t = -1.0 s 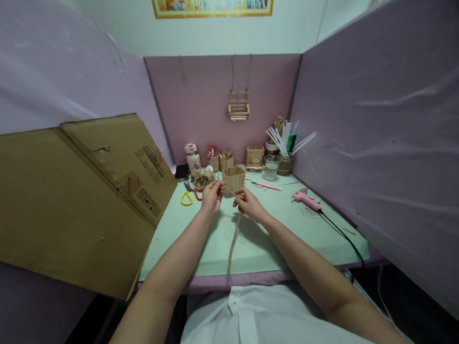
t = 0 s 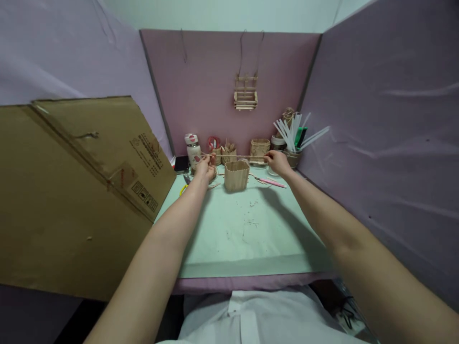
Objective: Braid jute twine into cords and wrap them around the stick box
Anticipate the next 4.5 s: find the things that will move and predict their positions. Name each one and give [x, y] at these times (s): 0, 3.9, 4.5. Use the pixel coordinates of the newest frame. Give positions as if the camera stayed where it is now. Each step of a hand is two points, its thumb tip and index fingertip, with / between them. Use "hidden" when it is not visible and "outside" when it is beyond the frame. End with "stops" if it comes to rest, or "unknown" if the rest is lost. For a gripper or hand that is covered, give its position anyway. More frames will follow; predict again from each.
braided jute twine cord: [238, 157] [230, 185] [234, 159]
left hand: [209, 154]/[207, 154] [228, 179]/[224, 180] [218, 164]/[214, 166]

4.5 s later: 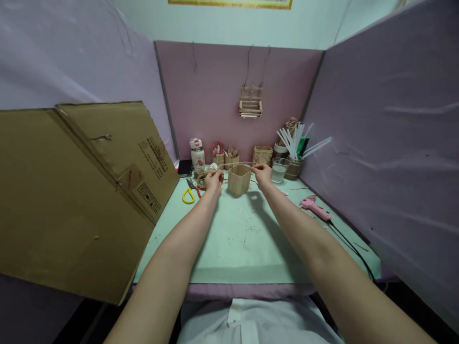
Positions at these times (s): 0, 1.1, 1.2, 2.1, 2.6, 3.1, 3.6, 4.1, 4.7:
braided jute twine cord: [237, 164] [241, 219] stops
left hand: [222, 168]/[218, 171] [238, 190]/[238, 186] [240, 190]/[239, 187] [237, 190]/[237, 190] [243, 195]/[245, 195] [252, 203]/[253, 204] [242, 195]/[243, 196] stops
right hand: [253, 169]/[255, 168] [237, 193]/[235, 192] [238, 194]/[237, 197] [243, 192]/[242, 194] [251, 188]/[247, 190] [255, 186]/[255, 191] [251, 192]/[248, 188] [244, 194]/[242, 196] [245, 192]/[247, 194]

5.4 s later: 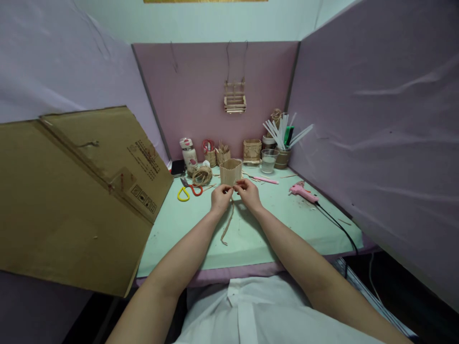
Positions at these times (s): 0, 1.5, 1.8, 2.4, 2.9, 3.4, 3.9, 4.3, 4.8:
braided jute twine cord: [232, 211] [238, 221] [238, 221] [236, 227] [235, 227] [235, 225] [237, 228] [238, 230] [232, 228]
left hand: [233, 188]/[234, 190] [234, 185]/[231, 186] [236, 189]/[234, 188] [242, 194]/[242, 199] [239, 190]/[241, 193] [240, 190]/[242, 194] [246, 196]/[248, 199] [246, 194]/[248, 197] [231, 188]/[235, 190]
right hand: [235, 186]/[237, 183] [234, 184]/[234, 187] [235, 185]/[236, 188] [245, 181]/[246, 186] [243, 178]/[244, 182] [237, 182]/[236, 187] [241, 181]/[245, 185] [242, 181]/[245, 186] [240, 187]/[236, 182]

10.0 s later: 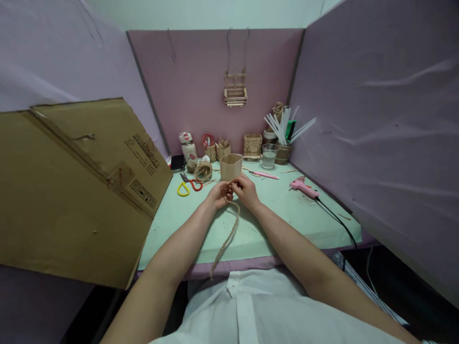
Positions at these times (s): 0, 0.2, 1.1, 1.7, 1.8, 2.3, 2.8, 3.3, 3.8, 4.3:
left hand: [232, 183]/[231, 185] [234, 183]/[234, 183] [242, 190]/[241, 195] [243, 186]/[242, 190] [243, 186]/[241, 186] [239, 185]/[239, 186] [242, 186]/[241, 188] [234, 184]/[235, 184] [233, 183]/[234, 183] [237, 185]/[238, 186]
right hand: [233, 184]/[232, 186] [235, 181]/[235, 183] [243, 178]/[244, 183] [242, 174]/[244, 178] [242, 174]/[244, 177] [242, 174]/[242, 177] [238, 179]/[240, 182] [240, 182]/[239, 179] [236, 180]/[237, 184] [240, 177]/[240, 182]

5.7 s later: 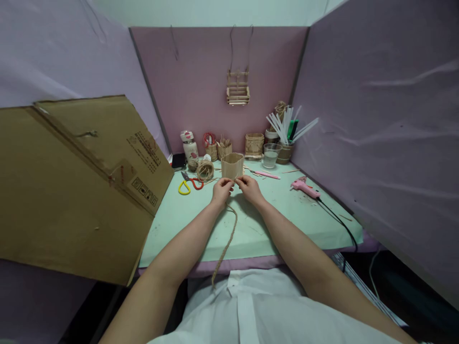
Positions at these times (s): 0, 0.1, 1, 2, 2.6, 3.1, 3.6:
left hand: [234, 182]/[233, 183] [235, 182]/[233, 183] [236, 181]/[233, 181] [240, 184]/[239, 185] [239, 184]/[239, 185] [240, 185]/[241, 183] [244, 187]/[246, 184]
right hand: [236, 180]/[236, 183] [236, 180]/[236, 183] [236, 179]/[235, 181] [241, 175]/[241, 181] stops

